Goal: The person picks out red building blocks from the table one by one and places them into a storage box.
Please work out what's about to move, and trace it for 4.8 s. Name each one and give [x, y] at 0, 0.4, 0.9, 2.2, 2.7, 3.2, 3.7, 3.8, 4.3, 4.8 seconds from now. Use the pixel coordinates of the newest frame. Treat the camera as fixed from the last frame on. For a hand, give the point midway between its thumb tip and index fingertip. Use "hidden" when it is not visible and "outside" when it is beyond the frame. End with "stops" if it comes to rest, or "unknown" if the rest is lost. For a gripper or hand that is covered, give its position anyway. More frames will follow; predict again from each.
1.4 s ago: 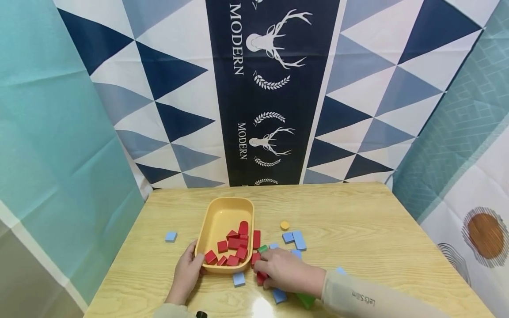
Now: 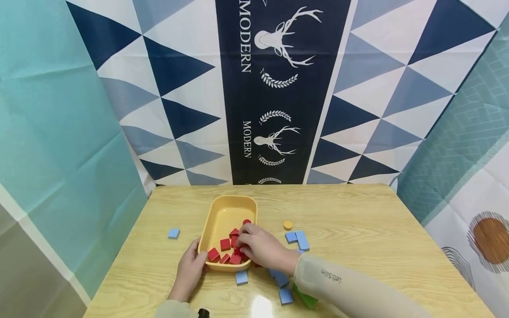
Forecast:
small red block: [249, 256] [247, 245] [249, 242] [249, 242] [249, 242] [249, 242] [249, 242] [249, 242] hidden hidden
long red rectangular block: [260, 238] [260, 238] [260, 238] [246, 227] stops
red cube block: [259, 259] [259, 259] [259, 259] [259, 259] [259, 259] [259, 261] [264, 227] [260, 221] [234, 246] [234, 251]
right hand: [247, 249] [259, 245] [273, 235] [256, 235] [275, 234] [272, 269] [276, 236] [271, 231] [250, 247] [250, 248]

